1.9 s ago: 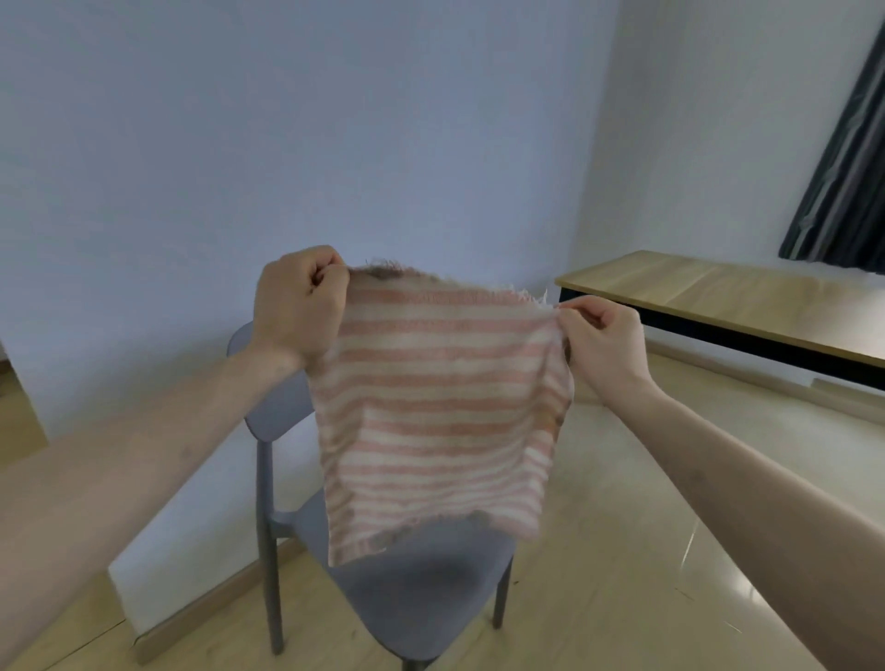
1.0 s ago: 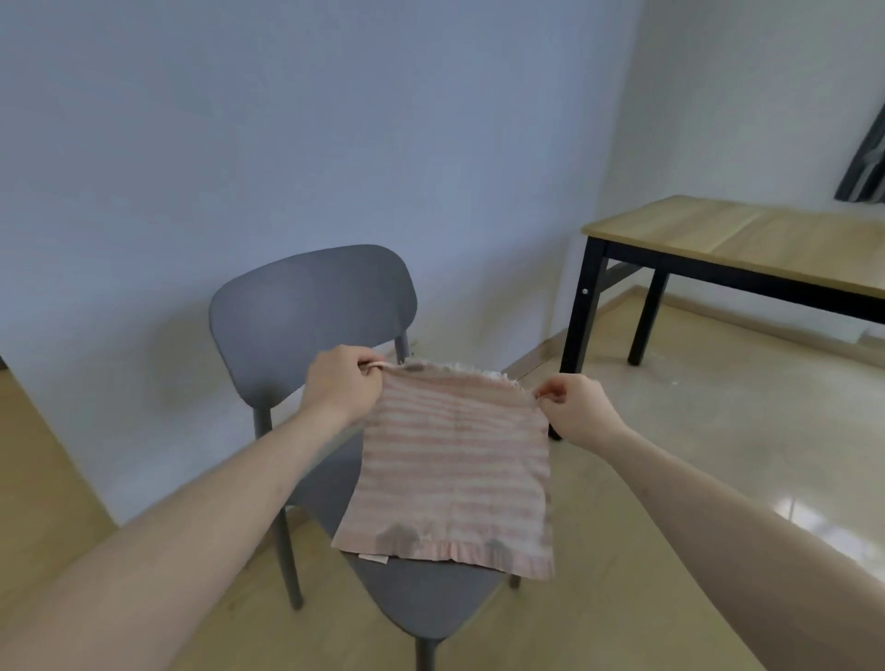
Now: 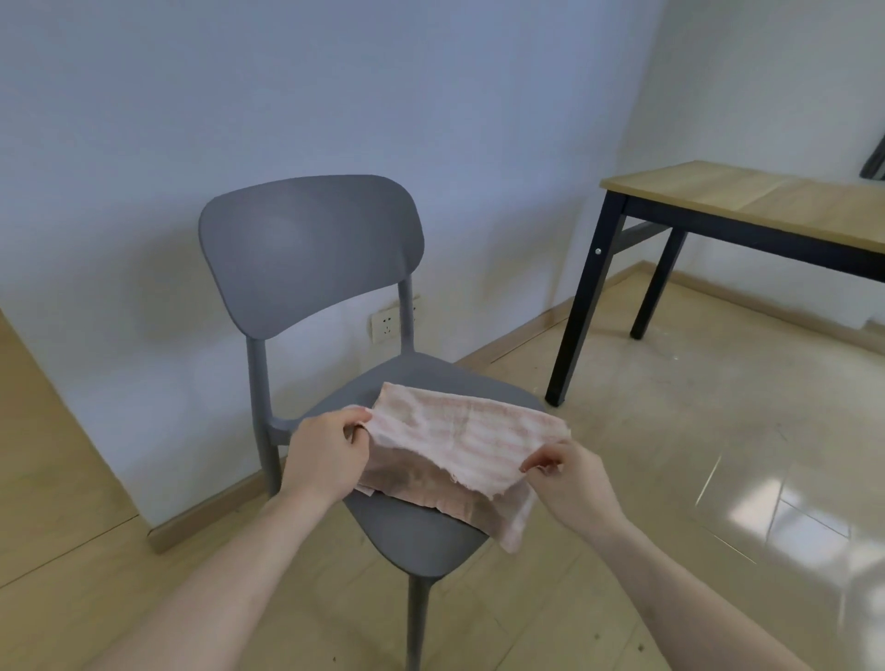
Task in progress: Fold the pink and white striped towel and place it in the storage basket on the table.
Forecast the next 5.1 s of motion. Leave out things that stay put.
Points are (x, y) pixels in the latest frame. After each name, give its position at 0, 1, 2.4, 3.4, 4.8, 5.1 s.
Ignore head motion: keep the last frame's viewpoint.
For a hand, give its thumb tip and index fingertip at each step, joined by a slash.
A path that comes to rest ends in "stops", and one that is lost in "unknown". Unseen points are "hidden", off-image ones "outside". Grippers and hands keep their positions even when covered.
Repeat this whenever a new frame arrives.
pink and white striped towel: (456, 457) (455, 453) (435, 470) (449, 473) (456, 479) (450, 484)
left hand: (358, 425)/(371, 413) (423, 484)/(416, 447) (383, 435)/(400, 430) (434, 445)/(398, 395) (406, 462)/(417, 462) (404, 488)/(415, 489)
right hand: (537, 473)/(520, 475) (531, 477)/(521, 487) (439, 434)/(432, 405) (483, 418)/(476, 412) (500, 474)/(498, 469) (496, 495)/(492, 494)

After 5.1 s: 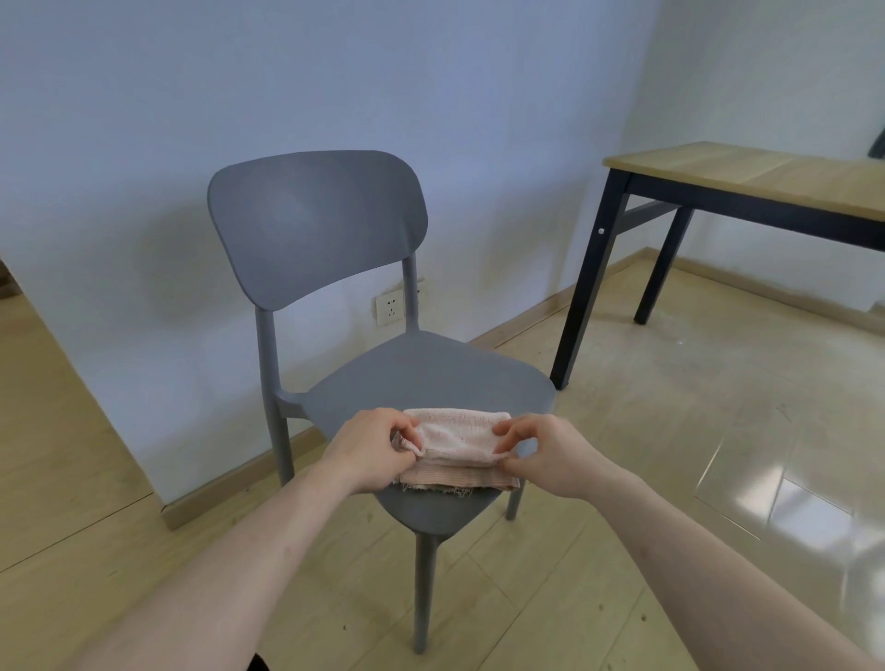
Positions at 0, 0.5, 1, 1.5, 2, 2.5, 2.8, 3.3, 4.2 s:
pink and white striped towel: (455, 448) (453, 448) (467, 442) (456, 446) (457, 416) (471, 399) (671, 184) outside outside
left hand: (410, 452)/(421, 453) (421, 465)/(421, 461) (422, 444)/(427, 443) (421, 428)/(409, 398) (418, 417)/(420, 414) (434, 396)/(433, 385) (618, 184)/(609, 167) outside outside
right hand: (500, 459)/(496, 458) (497, 456)/(498, 441) (504, 446)/(513, 437) (486, 453)/(503, 432) (496, 411)/(494, 394) (511, 397)/(512, 382) (741, 197)/(727, 181) outside outside

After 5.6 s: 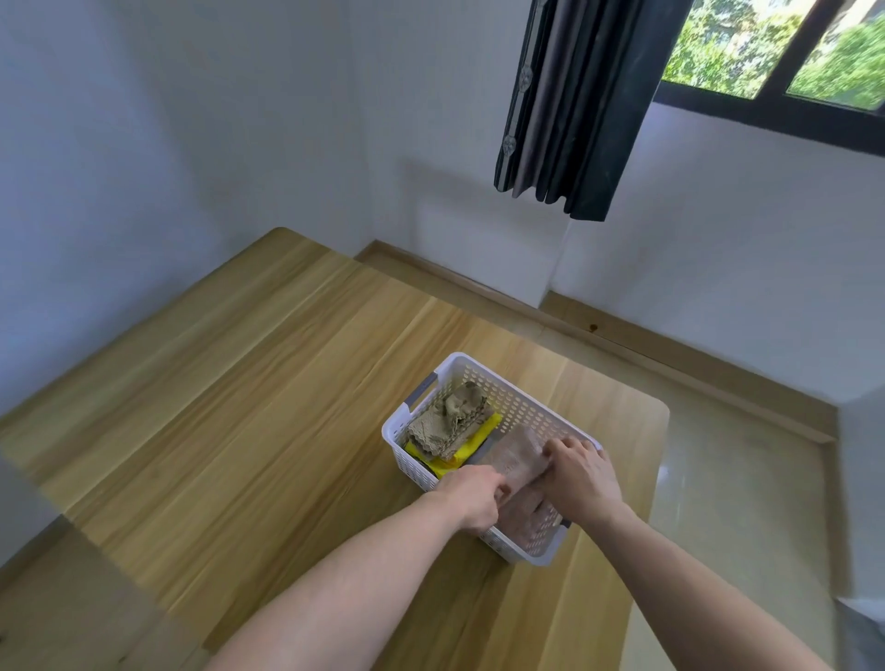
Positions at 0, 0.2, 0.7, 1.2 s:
left hand: (490, 495)/(507, 483) (481, 482)/(478, 445) (513, 474)/(498, 474) (493, 491)/(500, 474)
right hand: (550, 474)/(546, 457) (539, 444)/(549, 456) (571, 434)/(570, 432) (553, 474)/(536, 459)

